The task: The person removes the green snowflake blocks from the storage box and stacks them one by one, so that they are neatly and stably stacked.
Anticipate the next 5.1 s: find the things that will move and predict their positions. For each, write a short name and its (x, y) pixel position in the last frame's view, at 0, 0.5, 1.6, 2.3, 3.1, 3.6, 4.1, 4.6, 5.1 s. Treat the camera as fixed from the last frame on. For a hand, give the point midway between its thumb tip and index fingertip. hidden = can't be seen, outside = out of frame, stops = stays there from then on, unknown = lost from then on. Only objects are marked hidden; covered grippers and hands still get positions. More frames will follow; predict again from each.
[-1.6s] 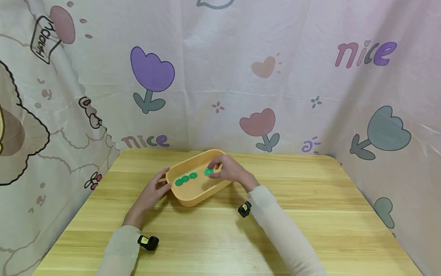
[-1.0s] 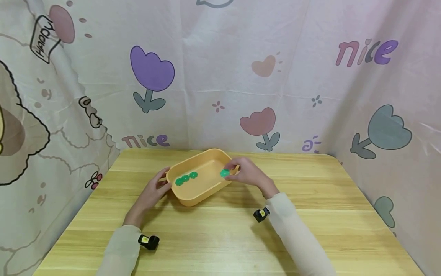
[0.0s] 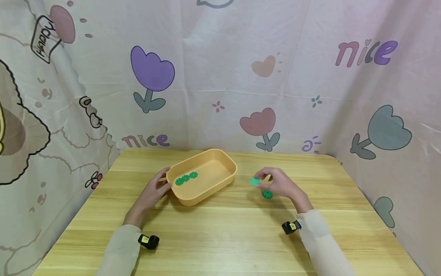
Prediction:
green snowflake block: (255, 181) (263, 184) (267, 191) stops
right hand: (252, 185) (261, 189) (264, 194) (264, 195) (264, 195) (263, 195) (263, 194) (249, 181) (224, 173)

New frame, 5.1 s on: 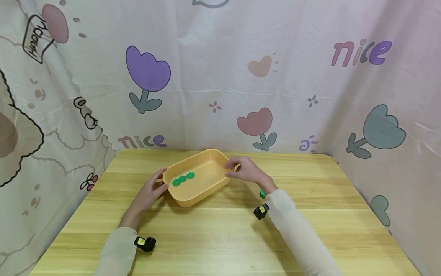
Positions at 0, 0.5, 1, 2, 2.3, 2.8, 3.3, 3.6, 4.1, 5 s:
green snowflake block: (190, 176) (190, 176) (190, 176) (191, 178) (191, 178) (191, 178) (196, 173) (202, 172) (214, 175) (238, 179)
right hand: (221, 173) (203, 172) (188, 177) (184, 180) (185, 181) (184, 182) (189, 177) (195, 176) (208, 180) (232, 183)

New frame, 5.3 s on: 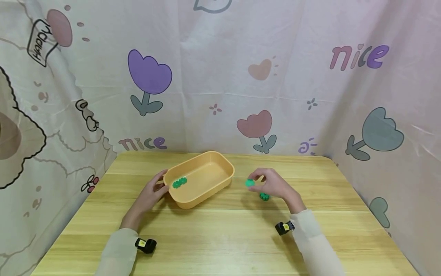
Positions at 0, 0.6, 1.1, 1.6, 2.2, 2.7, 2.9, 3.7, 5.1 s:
green snowflake block: (250, 183) (261, 186) (265, 188) (265, 191) (264, 193) (265, 193) (265, 193) (264, 192) hidden
right hand: (244, 187) (256, 190) (261, 191) (261, 195) (260, 196) (260, 197) (260, 196) (260, 196) (205, 177)

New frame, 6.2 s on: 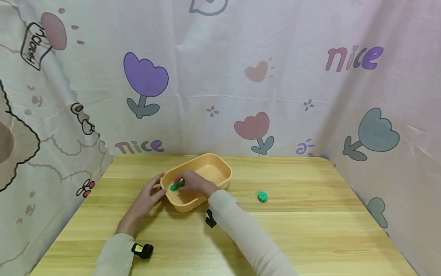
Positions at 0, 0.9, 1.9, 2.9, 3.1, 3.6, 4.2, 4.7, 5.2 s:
green snowflake block: (174, 187) (176, 190) (180, 190) (207, 182) (216, 183) (233, 184) (254, 186) (263, 188) (263, 192)
right hand: (170, 190) (169, 193) (173, 194) (200, 186) (209, 187) (227, 187) (247, 189) (257, 191) (258, 194)

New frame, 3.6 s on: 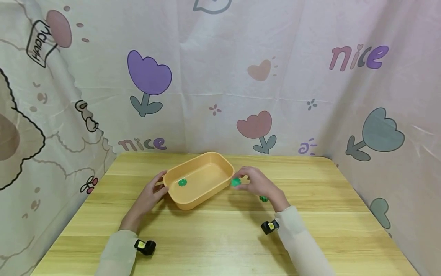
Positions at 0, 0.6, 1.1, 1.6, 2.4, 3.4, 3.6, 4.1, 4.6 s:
green snowflake block: (236, 182) (256, 185) (265, 187) (265, 191) stops
right hand: (229, 185) (249, 188) (259, 190) (260, 193) (259, 196) (259, 197) (260, 194) (260, 190) (241, 179)

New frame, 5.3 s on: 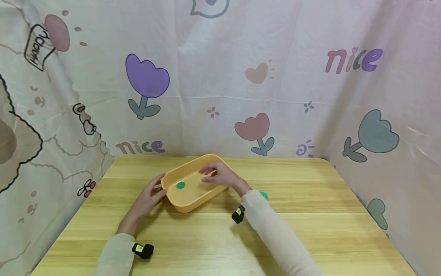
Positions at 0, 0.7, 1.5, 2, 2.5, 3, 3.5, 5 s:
green snowflake block: (181, 185) (181, 185) (186, 185) (189, 184) (192, 183) (196, 176) (211, 173) (261, 188)
right hand: (195, 178) (177, 186) (177, 189) (181, 189) (184, 188) (189, 179) (203, 176) (255, 191)

